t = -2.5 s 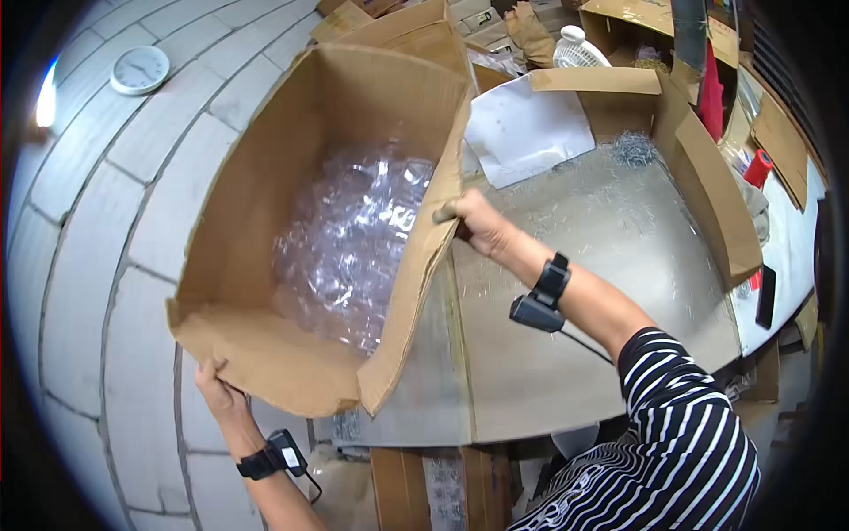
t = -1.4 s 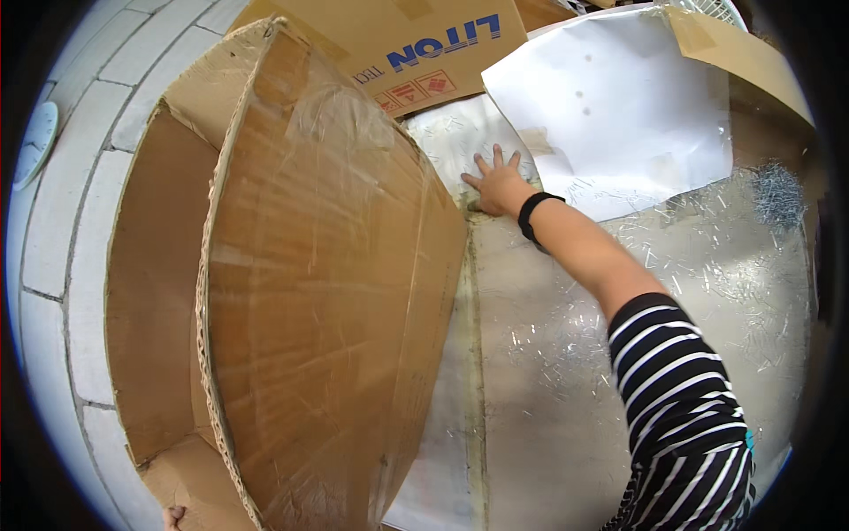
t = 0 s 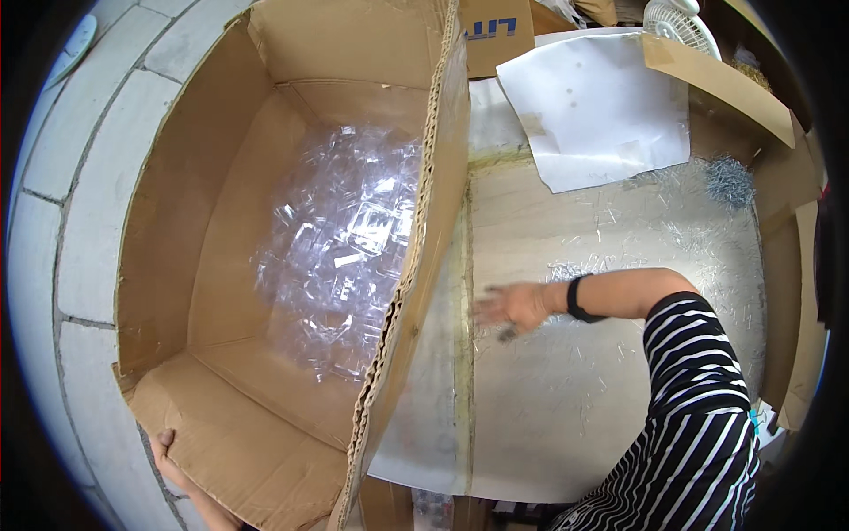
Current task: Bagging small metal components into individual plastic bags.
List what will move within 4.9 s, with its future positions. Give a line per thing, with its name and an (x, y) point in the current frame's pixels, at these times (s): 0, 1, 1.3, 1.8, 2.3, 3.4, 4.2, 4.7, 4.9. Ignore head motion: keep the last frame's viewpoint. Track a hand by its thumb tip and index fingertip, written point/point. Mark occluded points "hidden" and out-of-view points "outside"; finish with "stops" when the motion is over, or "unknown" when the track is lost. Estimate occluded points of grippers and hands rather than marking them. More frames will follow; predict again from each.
large open cardboard box: (299, 252) (299, 262) (290, 283) (316, 334) (313, 333) hidden hidden (414, 237) (398, 231)
heap of clear plastic cases: (338, 246) (335, 268) (305, 320) (242, 435) (233, 434) hidden hidden (370, 235) (438, 234)
left hand: (160, 435)/(166, 435) (166, 428)/(167, 404) (167, 429)/(170, 407) (168, 412)/(171, 402) (171, 421)/(174, 412) unknown
right hand: (503, 339)/(476, 323) (601, 223)/(600, 220) (599, 255)/(597, 253) (413, 454)/(400, 451) (453, 397)/(439, 384) (581, 244)/(572, 215) (643, 344)/(635, 315) (596, 263)/(590, 208) (541, 280)/(535, 257)

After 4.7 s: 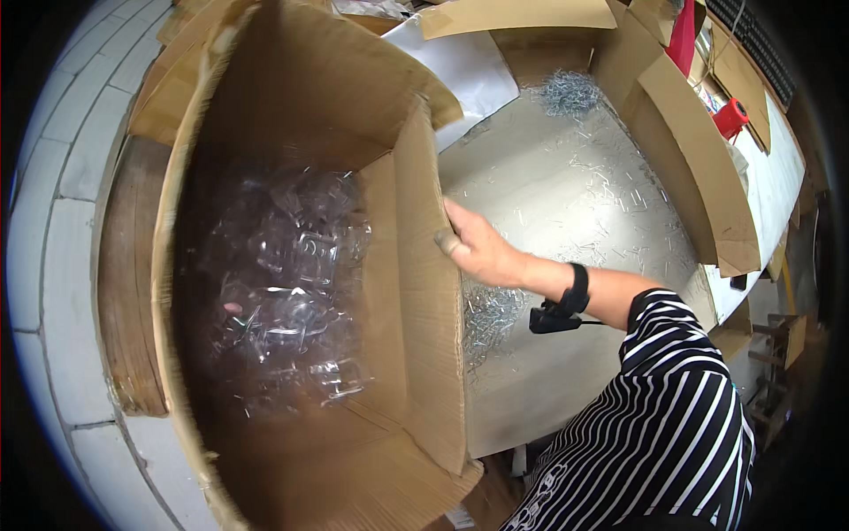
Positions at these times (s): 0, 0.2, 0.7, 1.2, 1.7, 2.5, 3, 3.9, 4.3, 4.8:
large open cardboard box: (312, 279) (305, 279) (279, 263) (278, 268) (275, 253) (273, 269) stops
heap of clear plastic cases: (279, 292) (323, 270) (311, 282) (317, 306) (325, 305) (334, 305) (334, 305) (372, 292) (361, 304) (347, 341)
right hand: (440, 239)/(421, 200) (426, 266)/(415, 250) (491, 265)/(481, 251) (523, 295)/(510, 270) (424, 159)/(420, 157) (536, 277)/(525, 261) (537, 368)/(518, 351) (327, 202)/(330, 192) (300, 263)/(302, 245) (314, 302)/(317, 272)

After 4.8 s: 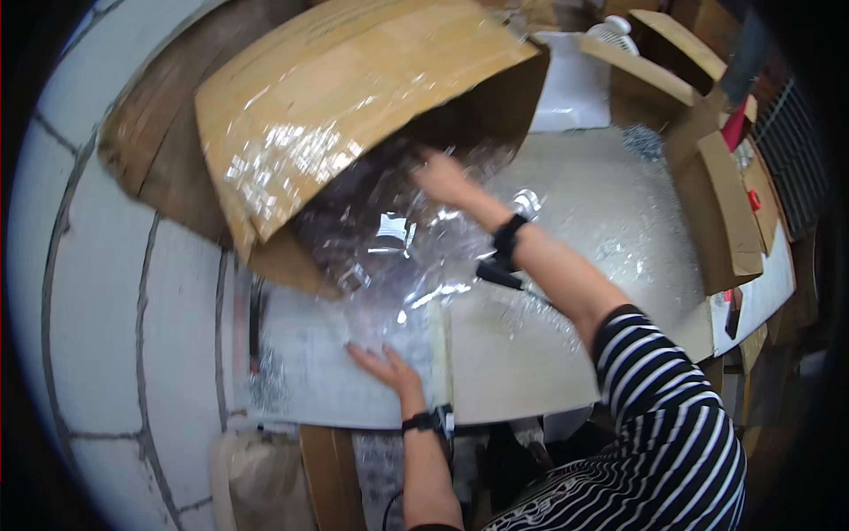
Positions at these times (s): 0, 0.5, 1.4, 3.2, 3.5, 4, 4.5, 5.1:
left hand: (382, 348)/(349, 347) (388, 362)/(355, 354) (443, 376)/(447, 367) (516, 429)/(527, 428) (531, 422)/(544, 417) (533, 423)/(548, 418) (531, 421)/(550, 417) (530, 442)/(535, 436)
right hand: (405, 171)/(414, 155) (558, 333)/(563, 302) (590, 371)/(585, 353) (592, 364)/(593, 341) (562, 370)/(576, 343) (569, 396)/(573, 374) (579, 411)/(576, 407) (571, 372)/(570, 370)

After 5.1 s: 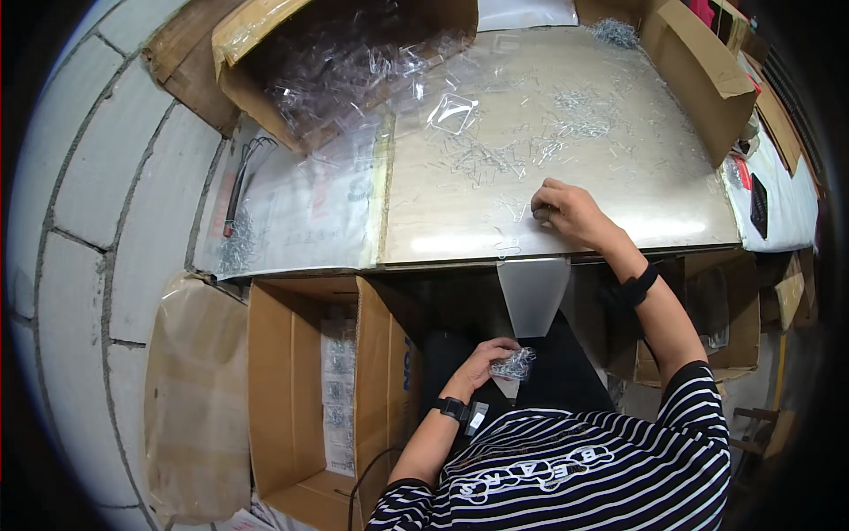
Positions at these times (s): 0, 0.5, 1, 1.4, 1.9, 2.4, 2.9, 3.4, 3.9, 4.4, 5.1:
small clear plastic case: (512, 364) (485, 355) (472, 355) (446, 340) (488, 361) (492, 354) (483, 352) (355, 378) (316, 428) (350, 449) (349, 449)
left hand: (510, 347)/(519, 344) (481, 345)/(486, 336) (461, 345)/(472, 334) (410, 328)/(442, 319) (467, 329)/(488, 320) (480, 341)/(486, 323) (450, 331)/(472, 322) (318, 362)/(339, 356) (296, 428)/(302, 423) (337, 446)/(339, 443) (343, 454)/(346, 455)
right hand: (539, 216)/(537, 212) (499, 229)/(502, 226) (332, 206)/(327, 200) (487, 305)/(473, 279) (503, 365)/(489, 342) (517, 359)/(507, 335) (498, 383)/(482, 352) (527, 349)/(510, 320) (553, 333)/(519, 305) (532, 363)/(506, 344) (527, 368)/(506, 349)

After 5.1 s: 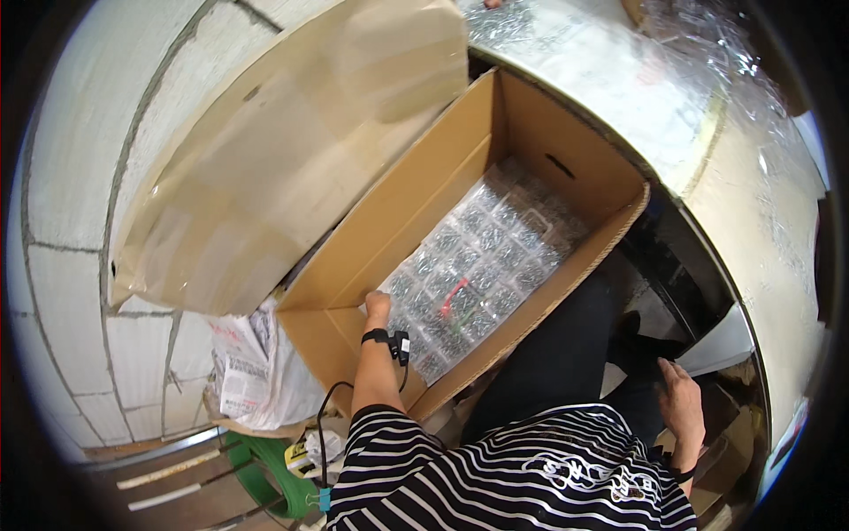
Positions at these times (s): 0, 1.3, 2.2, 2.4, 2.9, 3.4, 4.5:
small clear plastic case: hidden (688, 81) (643, 362) (656, 365) (645, 367) (649, 364) (653, 359)
left hand: (386, 296)/(388, 298) (689, 96)/(679, 90) (654, 327)/(650, 336) (674, 333)/(669, 346) (665, 333)/(660, 347) (665, 332)/(663, 346) (669, 327)/(669, 339)
right hand: (663, 391)/(665, 361) (760, 271)/(768, 245) (758, 266)/(771, 252) (733, 307)/(749, 290) (783, 242)/(791, 226) (779, 335)/(785, 317) (697, 389)/(710, 368)

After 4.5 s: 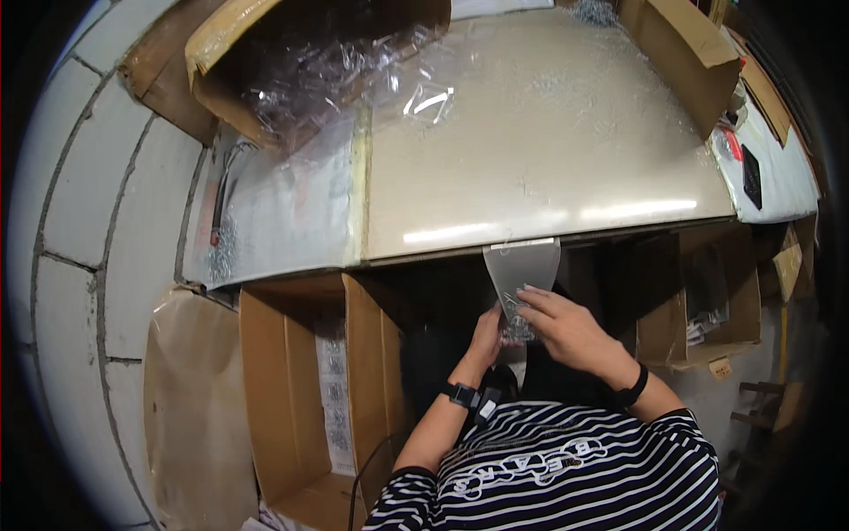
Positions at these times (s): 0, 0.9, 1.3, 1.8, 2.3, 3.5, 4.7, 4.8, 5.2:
small clear plastic case: (516, 329) (506, 360) (509, 330) (510, 349) (502, 333) (476, 339) (356, 460) (358, 458) (350, 458)
left hand: (498, 301)/(516, 301) (492, 322)/(513, 328) (483, 300)/(505, 302) (494, 322)/(504, 319) (481, 306)/(499, 300) (453, 312)/(474, 307) (342, 462)/(344, 460) (345, 464)/(346, 460) (336, 463)/(334, 461)
right hand: (539, 325)/(524, 305) (521, 372)/(504, 348) (553, 312)/(542, 291) (514, 320)/(509, 312) (510, 339)/(504, 310) (500, 346)/(485, 304) (542, 312)/(525, 292) (539, 319)/(523, 301) (532, 331)/(519, 314)

